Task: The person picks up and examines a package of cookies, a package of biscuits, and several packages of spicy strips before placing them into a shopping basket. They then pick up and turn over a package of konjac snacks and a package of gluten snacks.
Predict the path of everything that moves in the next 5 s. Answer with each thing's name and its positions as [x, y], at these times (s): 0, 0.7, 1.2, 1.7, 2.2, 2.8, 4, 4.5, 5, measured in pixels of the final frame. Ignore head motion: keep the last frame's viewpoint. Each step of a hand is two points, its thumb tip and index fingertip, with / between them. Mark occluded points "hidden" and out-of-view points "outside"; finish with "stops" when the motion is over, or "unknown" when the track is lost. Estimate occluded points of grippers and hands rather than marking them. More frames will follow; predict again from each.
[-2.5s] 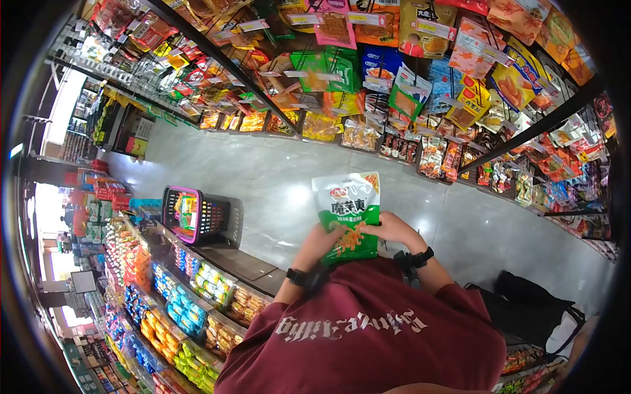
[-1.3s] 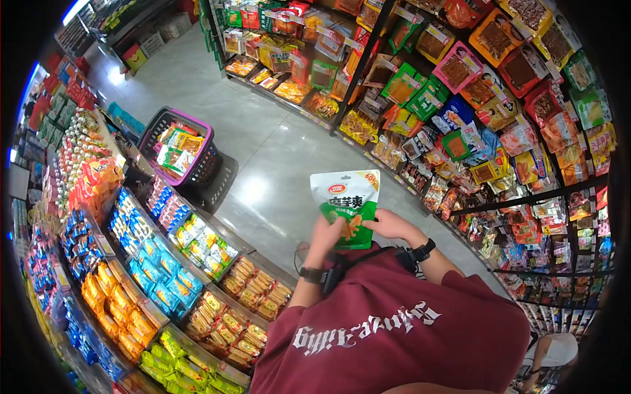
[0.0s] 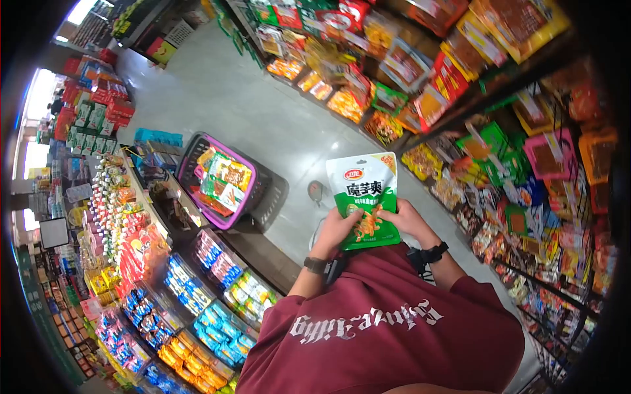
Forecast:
green and white konjac snack pouch: [364, 200] [258, 136] [222, 56] [254, 31] [254, 26] [259, 17] [265, 15] stops
left hand: [359, 212]/[358, 210] [254, 141]/[256, 139] [219, 83]/[211, 85] [226, 64]/[222, 68] [206, 50]/[208, 51] [192, 51]/[195, 53] [187, 46]/[185, 45] [174, 80]/[175, 80] [203, 60]/[203, 62]
right hand: [378, 213]/[376, 208] [268, 136]/[269, 135] [237, 54]/[238, 56] [258, 35]/[257, 36] [259, 28]/[260, 28] [263, 24]/[264, 23] [244, 71]/[247, 73] [183, 146]/[184, 145] [163, 174]/[162, 171]

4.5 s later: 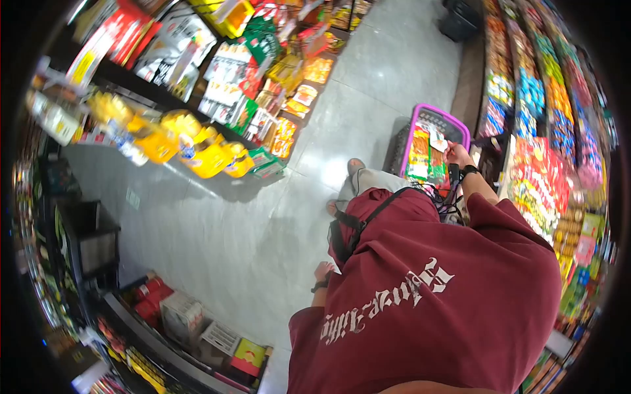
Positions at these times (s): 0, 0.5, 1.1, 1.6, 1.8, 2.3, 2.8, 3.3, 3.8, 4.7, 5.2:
green spicy strip packet: [437, 163] [437, 163] [437, 163] [435, 162] [433, 162] [427, 159] [462, 149] [483, 140] [484, 96] [394, 30] [364, 22]
yellow spicy strip packet: [419, 151] [419, 151] [419, 151] [419, 151] [419, 151] [414, 146] [448, 136] [467, 124] [456, 79] [365, 34] [332, 25]
green and white konjac snack pouch: hidden hidden hidden hidden hidden hidden [467, 144] [489, 132] [484, 78] [344, 15] [313, 14]
left hand: [333, 263]/[329, 265] [300, 215]/[302, 215] [325, 237]/[320, 241] [376, 198]/[360, 192] [371, 196]/[353, 199] [376, 189]/[362, 192] [336, 190]/[327, 194] [334, 123]/[332, 129] [435, 74]/[429, 67] [362, 25]/[362, 23] [349, 23]/[337, 21]
right hand: [447, 143]/[445, 142] [470, 182]/[469, 183] [441, 159]/[440, 160] [432, 160]/[441, 163] [430, 155]/[439, 159] [424, 157]/[428, 159] [458, 150]/[460, 154] [478, 141]/[479, 142] [476, 99]/[478, 97] [401, 41]/[391, 29] [384, 29]/[368, 18]

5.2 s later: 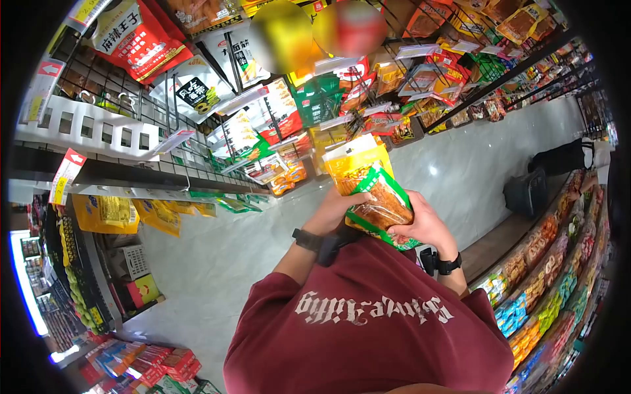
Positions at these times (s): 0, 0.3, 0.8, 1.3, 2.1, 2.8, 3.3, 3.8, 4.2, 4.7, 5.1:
green spicy strip packet: [384, 207] [409, 212] [447, 221] [473, 210] [504, 152] [539, 183] [550, 157] [552, 137] [556, 135] [551, 127] [550, 136]
yellow spicy strip packet: [359, 177] [369, 185] [415, 200] [449, 181] [482, 153] [525, 178] [537, 156] [543, 139] [545, 134] [541, 133] [538, 158]
green and white konjac snack pouch: [351, 152] [372, 160] [419, 173] [456, 158] [487, 118] [534, 154] [542, 134] [545, 120] [547, 114] hidden hidden
left hand: [369, 197]/[368, 177] [384, 199]/[381, 185] [431, 206]/[427, 195] [460, 183]/[458, 180] [488, 133]/[488, 138] [534, 168]/[530, 168] [541, 147]/[539, 148] [549, 138]/[546, 133] [550, 124]/[546, 125] [545, 121]/[539, 121] [542, 140]/[537, 141]
right hand: [392, 231]/[399, 199] [439, 230]/[442, 216] [474, 237]/[477, 223] [499, 228]/[500, 222] [525, 193]/[524, 189] [544, 217]/[542, 216] [554, 181]/[552, 181] [556, 145]/[554, 143] [561, 140]/[559, 137] [556, 130]/[551, 127] [555, 138]/[551, 134]

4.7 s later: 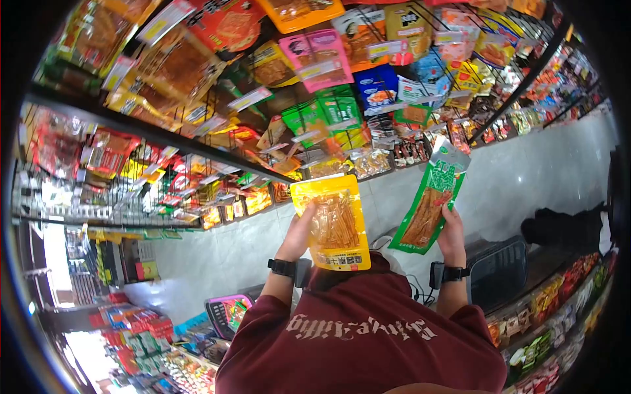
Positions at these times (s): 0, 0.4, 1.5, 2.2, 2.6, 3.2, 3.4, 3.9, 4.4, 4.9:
green spicy strip packet: [432, 198] [402, 222] [369, 250] [344, 268] [319, 291] [242, 319] [231, 312] [196, 281] [190, 250] [175, 242]
yellow spicy strip packet: [333, 223] [302, 266] [332, 314] [345, 330] [319, 335] [271, 348] [260, 340] [221, 309] [203, 284] [184, 273]
left hand: [312, 204]/[323, 200] [281, 241]/[300, 238] [319, 299]/[329, 293] [328, 319]/[339, 315] [302, 324]/[315, 319] [254, 337]/[265, 332] [244, 330]/[255, 325] [209, 301]/[217, 299] [192, 272]/[202, 270] [175, 262]/[185, 261]
right hand: [446, 205]/[439, 196] [415, 227]/[411, 216] [377, 251]/[372, 244] [351, 265]/[345, 261] [325, 290]/[320, 285] [248, 327]/[250, 319] [236, 320]/[237, 312] [200, 286]/[202, 280] [193, 259]/[194, 251] [181, 255]/[179, 248]

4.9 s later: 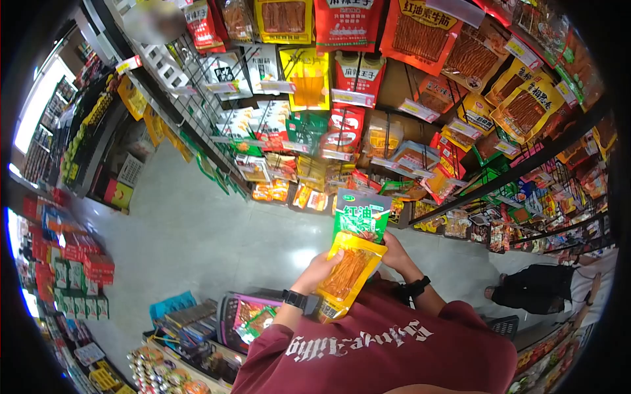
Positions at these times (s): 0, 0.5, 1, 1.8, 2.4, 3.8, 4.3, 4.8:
green spicy strip packet: [361, 223] [353, 221] [339, 212] [367, 184] [362, 174] [406, 245] [432, 278] [436, 263]
yellow spicy strip packet: [347, 275] [334, 271] [328, 265] [352, 236] [347, 219] [380, 294] [409, 325] [414, 309]
left hand: [342, 253]/[347, 255] [329, 250]/[337, 255] [322, 242]/[330, 246] [352, 212]/[355, 219] [348, 199]/[351, 206] [386, 268]/[386, 271] [415, 303]/[411, 305] [417, 288]/[413, 290]
right hand: [368, 247]/[365, 234] [354, 247]/[355, 236] [346, 234]/[345, 223] [376, 205]/[372, 198] [375, 204]/[373, 202] [417, 291]/[415, 288] [434, 311]/[430, 303] [435, 299]/[430, 292]

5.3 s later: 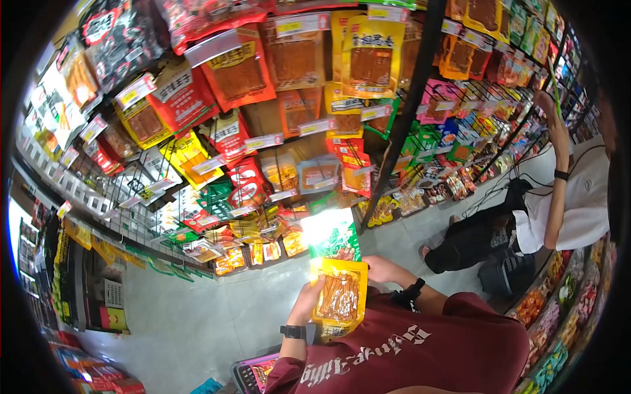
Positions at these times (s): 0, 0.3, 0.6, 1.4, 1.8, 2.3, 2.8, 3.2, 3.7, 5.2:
green spicy strip packet: [332, 241] [311, 246] [306, 249] [376, 283] [360, 307] [351, 288] [315, 280] [284, 292] [235, 282] [261, 268]
yellow spicy strip packet: [338, 296] [325, 298] [323, 301] [398, 326] [395, 343] [376, 331] [332, 332] [315, 333] [275, 298] [278, 282]
left hand: [322, 278]/[330, 280] [304, 283]/[313, 284] [302, 286]/[311, 285] [381, 317]/[385, 317] [374, 338]/[379, 337] [354, 320]/[361, 319] [310, 318]/[322, 316] [292, 323]/[302, 319] [256, 300]/[264, 297] [284, 298]/[274, 280]
right hand: [356, 272]/[353, 268] [337, 275]/[333, 270] [336, 277]/[333, 271] [403, 305]/[396, 302] [394, 319]/[386, 317] [381, 311]/[375, 306] [342, 308]/[338, 302] [316, 300]/[313, 297] [292, 297]/[282, 285] [279, 293]/[280, 289]

